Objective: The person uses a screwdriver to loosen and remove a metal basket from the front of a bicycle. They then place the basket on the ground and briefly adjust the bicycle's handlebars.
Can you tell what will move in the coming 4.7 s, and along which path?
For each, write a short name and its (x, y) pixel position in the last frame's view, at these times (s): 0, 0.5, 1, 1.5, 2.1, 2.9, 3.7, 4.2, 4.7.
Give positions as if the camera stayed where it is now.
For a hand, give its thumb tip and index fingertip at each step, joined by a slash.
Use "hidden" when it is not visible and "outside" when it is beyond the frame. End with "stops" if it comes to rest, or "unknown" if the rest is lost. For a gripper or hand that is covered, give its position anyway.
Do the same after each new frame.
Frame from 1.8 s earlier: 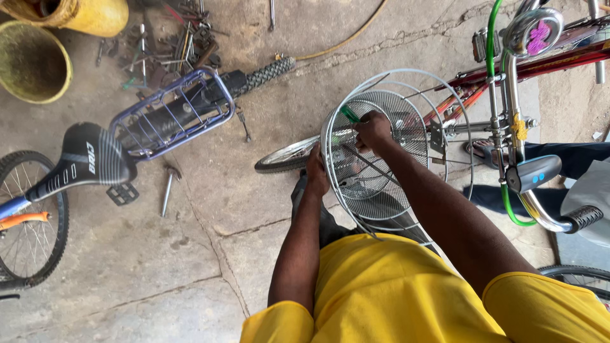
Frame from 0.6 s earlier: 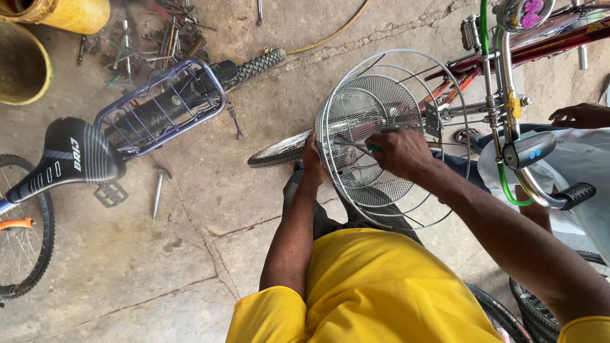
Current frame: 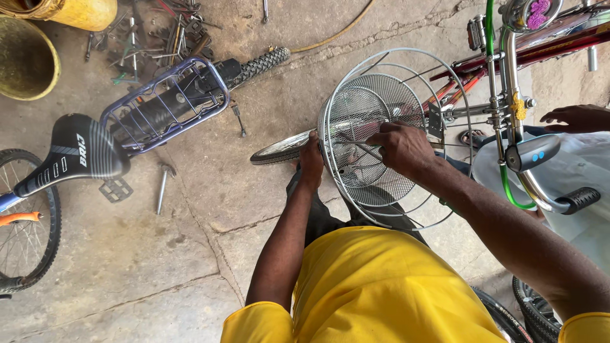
left hand: (311, 134)/(325, 149) (314, 135)/(326, 140) stops
right hand: (380, 148)/(368, 143) (381, 149)/(366, 145) (381, 145)/(366, 144) (372, 144)/(362, 138) stops

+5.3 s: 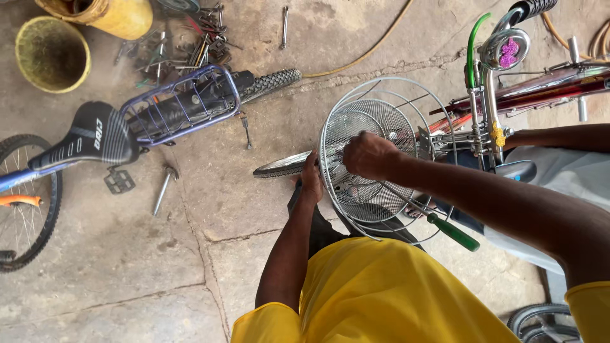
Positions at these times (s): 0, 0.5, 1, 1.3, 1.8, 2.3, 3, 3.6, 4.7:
short green-handled screwdriver: (344, 155) (360, 153) (355, 159) (364, 159) (356, 163) (359, 167) (359, 170) (338, 172) (346, 156)
left hand: (313, 153)/(322, 151) (306, 151)/(322, 150) (311, 152)/(324, 148) (309, 154)/(325, 147) (308, 153)/(324, 153) (312, 153)/(322, 164) (314, 153)/(324, 165) (314, 154)/(326, 165) (315, 156)/(328, 159)
right hand: (362, 156)/(369, 155) (360, 156)/(367, 156) (368, 165)/(370, 160) (370, 161)/(374, 160) (365, 167)/(365, 169) (362, 171)/(364, 166) (363, 173)/(365, 168) (349, 184)/(355, 181) (355, 167)/(354, 165)

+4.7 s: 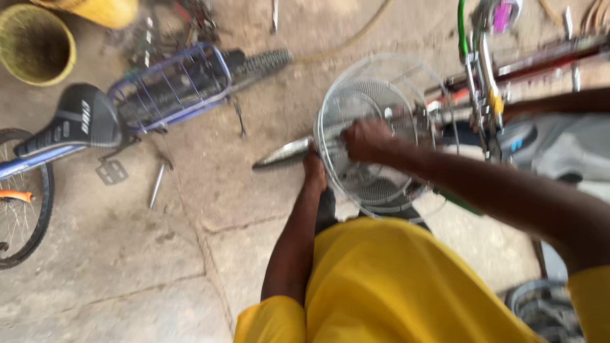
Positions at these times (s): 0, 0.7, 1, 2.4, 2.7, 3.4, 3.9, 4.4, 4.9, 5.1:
short green-handled screwdriver: (344, 141) (352, 148) (356, 146) (333, 147) (340, 148) (351, 145) (355, 148) (357, 149) (349, 147) (336, 150)
right hand: (354, 151)/(352, 150) (354, 148)/(359, 148) (357, 146)/(362, 149) (350, 155)/(353, 148) (357, 153)/(364, 150) (367, 146)/(360, 148) (362, 150)/(360, 150) (358, 148)/(358, 149) (352, 153)/(360, 153) (351, 156)/(355, 150)

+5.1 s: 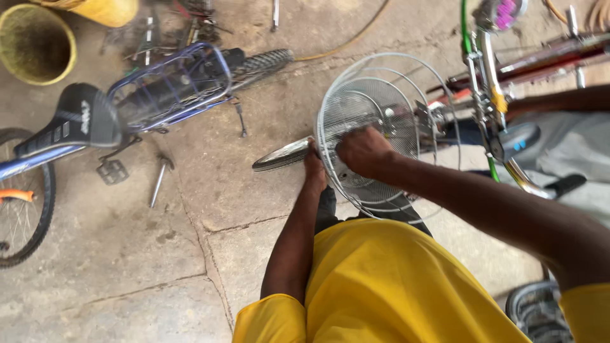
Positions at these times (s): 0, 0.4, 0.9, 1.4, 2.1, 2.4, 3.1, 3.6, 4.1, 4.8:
short green-handled screwdriver: (337, 151) (339, 149) (348, 146) (361, 151) (358, 152) (358, 152) (348, 146) (350, 149) (342, 148) (355, 152)
right hand: (353, 156)/(356, 150) (360, 157)/(361, 152) (364, 151)/(359, 148) (365, 151)/(363, 152) (361, 155)/(364, 155) (361, 155)/(364, 155) (358, 144)/(353, 146) (357, 153)/(360, 156) (356, 156)/(352, 149) (366, 154)/(358, 152)

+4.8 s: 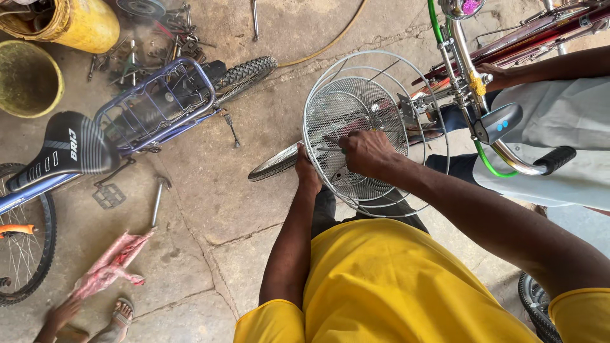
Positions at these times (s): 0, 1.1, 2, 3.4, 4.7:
short green-handled screwdriver: (342, 149) (342, 153) (338, 151) (331, 142) (330, 131)
right hand: (352, 149)/(345, 148) (345, 155)/(348, 153) (347, 157)/(346, 156) (343, 146)/(346, 139) (341, 143)/(341, 143)

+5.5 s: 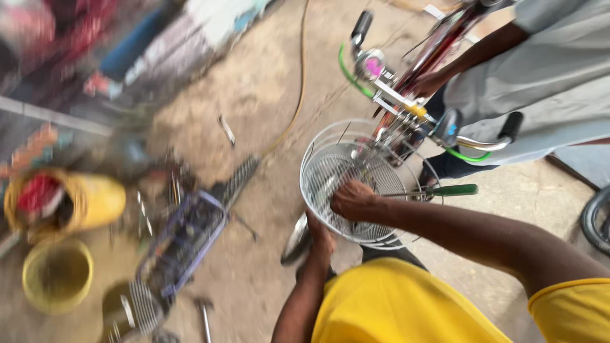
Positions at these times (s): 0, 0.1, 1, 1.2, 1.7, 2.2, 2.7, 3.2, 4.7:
short green-handled screwdriver: (334, 201) (335, 192) (332, 197) (331, 197) (364, 194) stops
left hand: (310, 206)/(315, 197) (309, 202)/(319, 195) (302, 201)/(314, 198) (314, 204)/(310, 196) (304, 204)/(310, 190) (301, 212)/(314, 205) (303, 223)/(320, 213) (310, 221)/(321, 213) (313, 222)/(331, 221)
right hand: (341, 204)/(343, 203) (348, 206)/(346, 203) (338, 207)/(347, 204) (341, 206)/(344, 208) (328, 218)/(321, 206) (322, 225)/(326, 223) (330, 222)/(331, 218) (329, 225)/(328, 220) (332, 222)/(340, 225)

